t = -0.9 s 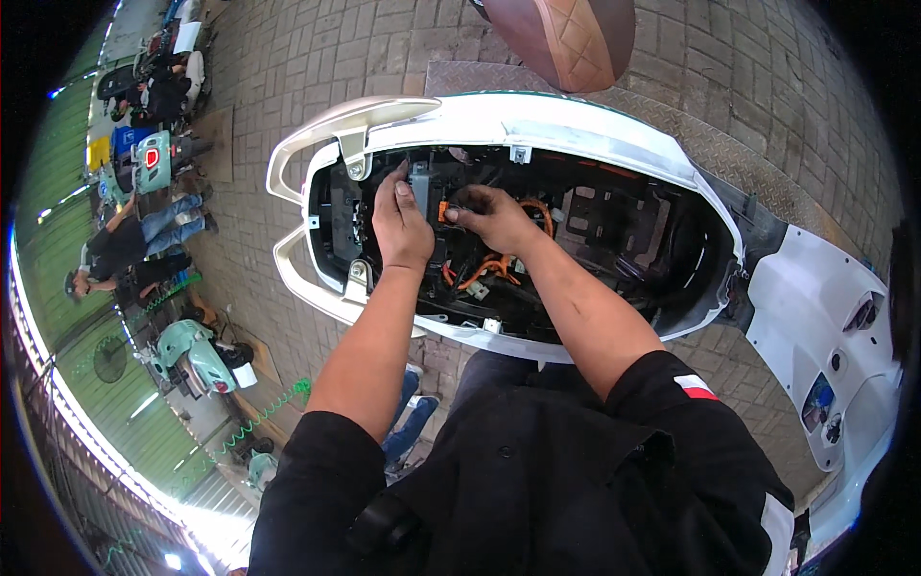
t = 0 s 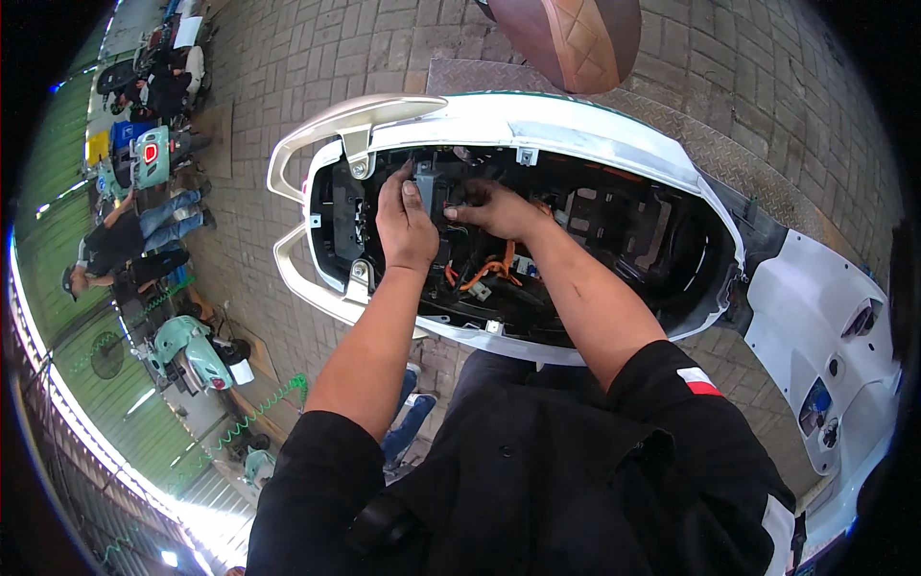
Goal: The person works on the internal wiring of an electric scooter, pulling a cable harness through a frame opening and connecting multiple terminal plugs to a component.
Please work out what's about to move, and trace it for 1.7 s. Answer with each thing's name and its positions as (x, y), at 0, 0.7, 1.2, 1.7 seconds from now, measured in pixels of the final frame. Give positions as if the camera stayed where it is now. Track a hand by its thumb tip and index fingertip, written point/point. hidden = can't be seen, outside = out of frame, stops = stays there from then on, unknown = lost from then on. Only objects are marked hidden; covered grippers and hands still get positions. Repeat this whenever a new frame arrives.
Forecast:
black cable with orange-tipped connector plug: (455, 207) (460, 209) (479, 206) (474, 198)
right hand: (446, 214)/(450, 203) (449, 216)/(454, 200) (464, 214)/(461, 197) (472, 200)/(468, 195)

